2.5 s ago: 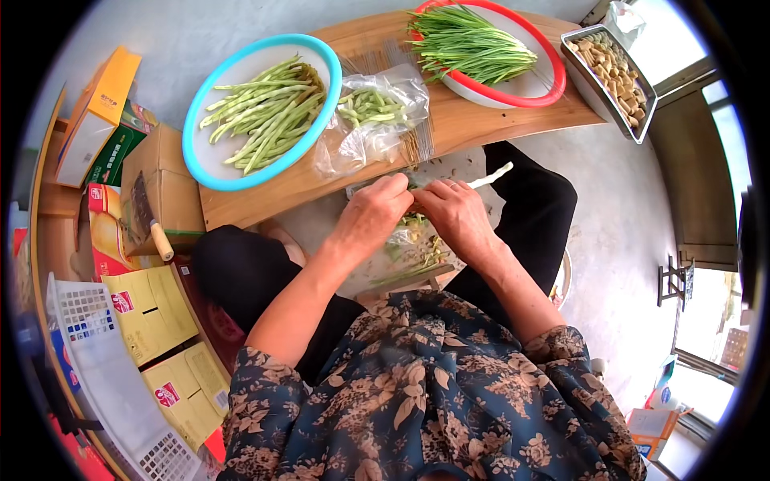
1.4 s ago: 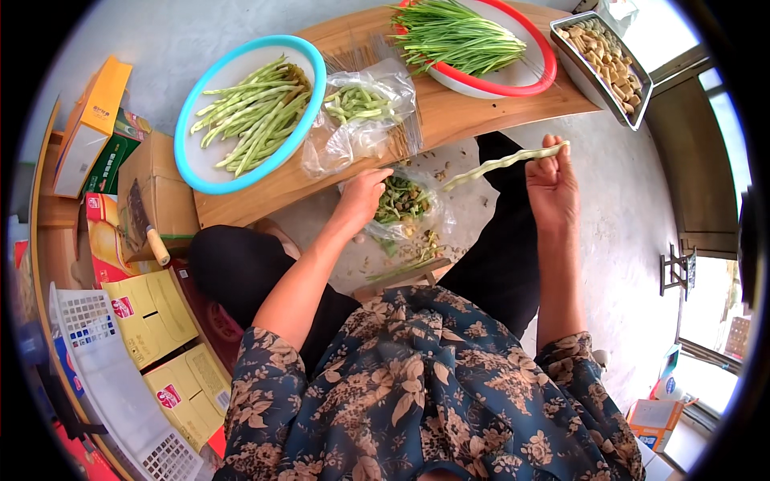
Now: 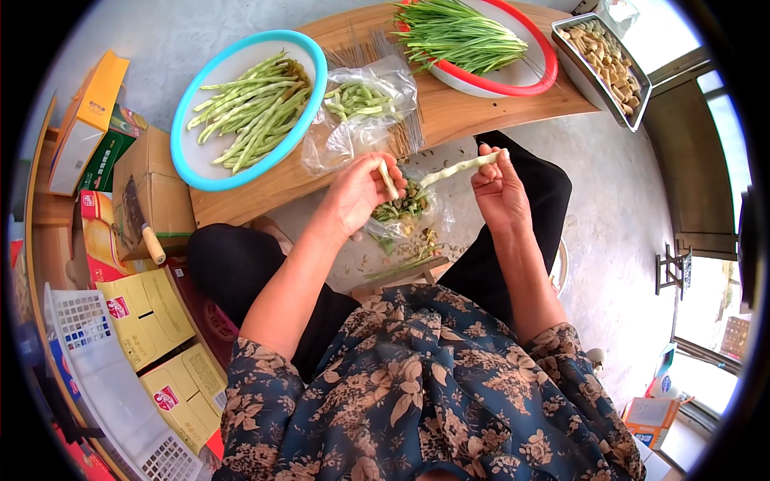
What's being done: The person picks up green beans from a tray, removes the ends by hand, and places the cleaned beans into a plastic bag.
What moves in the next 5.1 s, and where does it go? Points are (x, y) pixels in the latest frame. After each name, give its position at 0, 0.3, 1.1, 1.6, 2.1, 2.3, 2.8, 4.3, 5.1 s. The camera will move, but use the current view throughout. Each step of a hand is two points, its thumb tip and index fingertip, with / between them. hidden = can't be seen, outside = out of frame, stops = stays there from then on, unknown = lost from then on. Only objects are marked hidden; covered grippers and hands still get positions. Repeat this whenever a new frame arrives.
pale green bean: (457, 167) (440, 176) (446, 167) (402, 170) (393, 169) (398, 172) (405, 182) (402, 187) (384, 183)
left hand: (380, 152)/(394, 159) (423, 189)/(420, 187) (385, 162)/(391, 172) (404, 177)/(404, 181) (400, 169)/(394, 177) (404, 176)/(400, 182) (409, 192)/(406, 198) (402, 192)/(406, 200) (389, 173)/(390, 178)
right hand: (507, 151)/(496, 149) (472, 154)/(463, 156) (487, 156)/(477, 154) (424, 175)/(423, 169) (417, 200)/(419, 193) (420, 201)/(421, 196) (461, 175)/(461, 174) (415, 177)/(412, 175) (412, 183)/(415, 175)

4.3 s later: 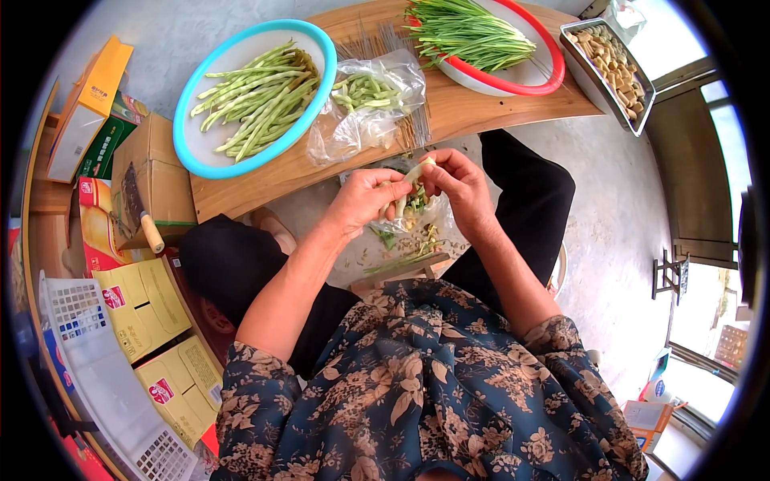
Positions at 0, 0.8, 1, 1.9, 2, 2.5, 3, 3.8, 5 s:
pale green bean: (409, 180) (391, 175) (393, 175) (391, 188) (389, 180) (370, 97) hidden hidden hidden
clear plastic bag of bean pieces: (366, 106) (366, 106) (366, 106) (366, 106) (366, 106) (366, 106) (371, 90) (381, 106) (385, 113)
left hand: (410, 185)/(412, 193) (397, 165)/(397, 171) (399, 164)/(397, 170) (397, 175)/(402, 183) (394, 167)/(399, 173) (361, 78)/(364, 83) (376, 122)/(358, 100) (414, 176)/(418, 158) (392, 180)/(393, 159)
right hand: (423, 170)/(420, 169) (420, 177)/(423, 168) (417, 182)/(420, 172) (450, 172)/(456, 171) (459, 176)/(461, 172) (438, 168)/(437, 155) (420, 106)/(414, 95) (384, 108)/(378, 90) (396, 94)/(391, 80)

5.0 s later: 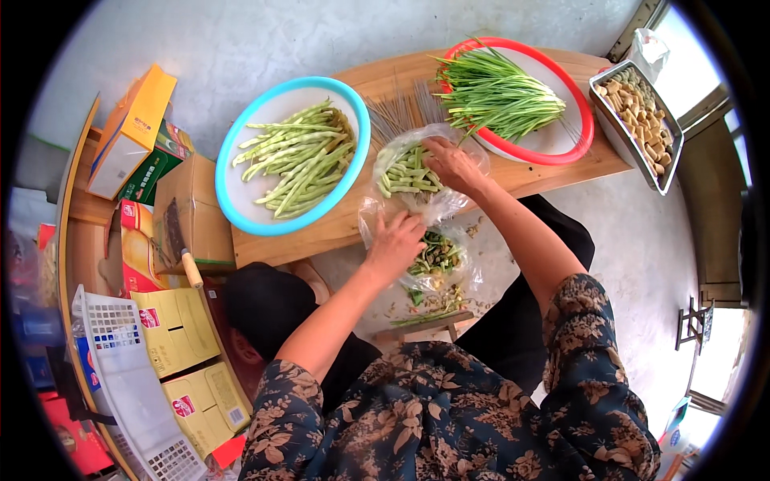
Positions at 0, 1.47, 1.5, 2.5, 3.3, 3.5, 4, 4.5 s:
pale green bean: hidden hidden hidden (410, 210) (440, 248) (440, 250) (436, 253) (464, 257)
left hand: (421, 247)/(424, 227) (287, 177)/(290, 179) (287, 179)/(289, 182) (400, 257)/(410, 258) (417, 246)/(425, 231) (419, 250)/(426, 238) (429, 253)/(428, 252) (417, 251)/(413, 250)
right hand: (430, 160)/(426, 145) (447, 237)/(441, 218) (450, 239)/(444, 217) (440, 183)/(421, 168) (445, 256)/(446, 245) (445, 262)/(446, 251) (441, 262)/(442, 257) (508, 226)/(497, 221)

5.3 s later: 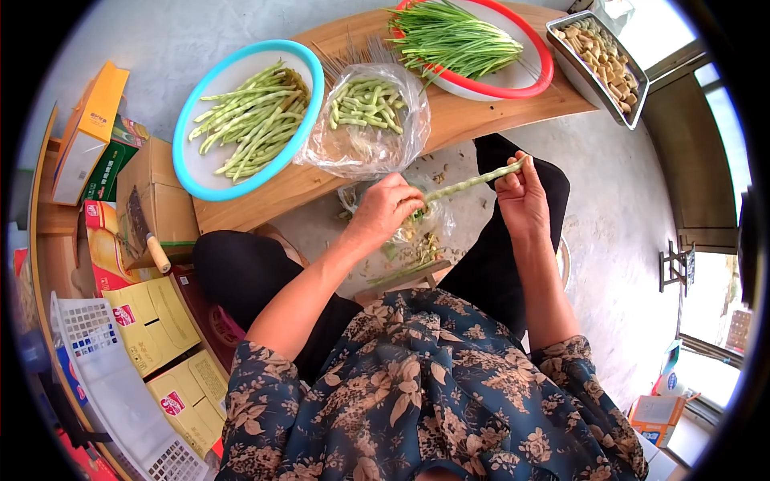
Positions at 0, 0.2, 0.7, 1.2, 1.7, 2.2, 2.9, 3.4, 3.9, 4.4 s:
pale green bean: (467, 184) (466, 185) (466, 196) (448, 193) (468, 189) (455, 177) (443, 189) (434, 177) (437, 176) (426, 187)
left hand: (419, 205)/(419, 196) (417, 206)/(415, 199) (416, 203)/(414, 200) (401, 202)/(401, 196) (416, 198)/(418, 184) (422, 201)/(421, 197) (415, 191)/(418, 196) (410, 191)/(413, 198) (385, 169)/(395, 175) (410, 180)/(416, 187)
right hand: (530, 158)/(518, 155) (529, 162)/(519, 157) (434, 209)/(428, 195) (489, 158)/(479, 152) (525, 158)/(514, 151) (509, 159)/(498, 153) (486, 162)/(476, 158) (475, 168)/(469, 163) (483, 168)/(477, 162) (442, 155)/(438, 161)

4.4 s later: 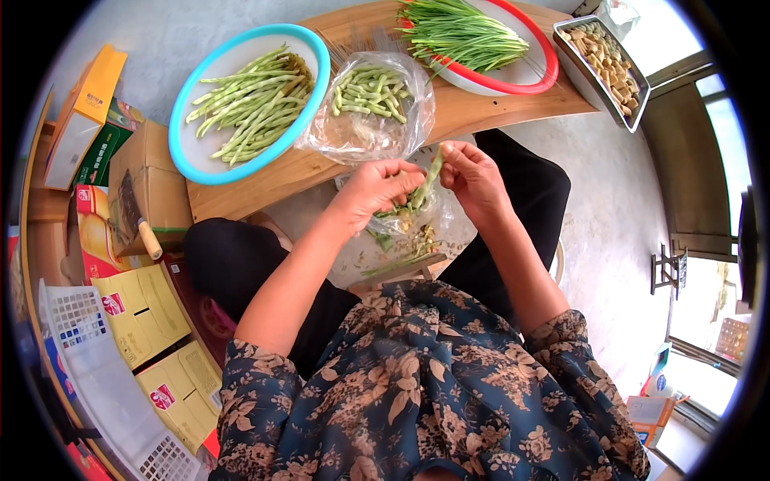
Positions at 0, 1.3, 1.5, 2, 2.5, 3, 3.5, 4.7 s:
pale green bean: (431, 177) (380, 167) (378, 168) (407, 185) (404, 174) (351, 166) (390, 176) (386, 189)
left hand: (415, 169)/(420, 176) (381, 170)/(392, 175) (379, 170)/(391, 175) (409, 201)/(406, 201) (396, 171)/(403, 177) (347, 146)/(358, 150) (393, 169)/(395, 174) (386, 178)/(397, 185)
right hand: (448, 145)/(443, 151) (441, 182)/(440, 168) (434, 181)/(433, 162) (415, 169)/(408, 170) (435, 165)/(427, 164) (472, 136)/(462, 139) (404, 184)/(408, 165) (451, 173)/(450, 169)

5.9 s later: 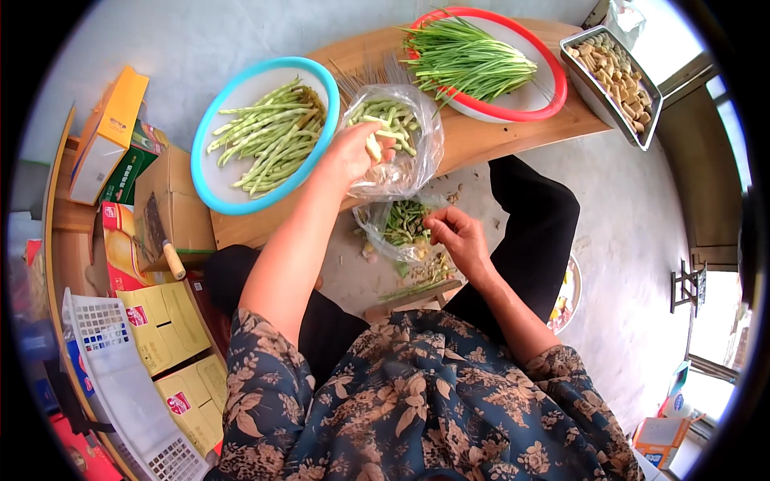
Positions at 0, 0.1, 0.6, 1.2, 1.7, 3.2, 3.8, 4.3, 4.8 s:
pale green bean: hidden hidden hidden (286, 126) (376, 124) (498, 214) (487, 217) (465, 216) (473, 234)
left hand: (378, 122)/(382, 126) (379, 115)/(379, 120) (261, 135)/(267, 134) (280, 144)/(278, 143) (377, 139)/(377, 135) (409, 226)/(407, 220) (442, 227)/(444, 213) (429, 240)/(428, 228) (422, 234)/(421, 231)

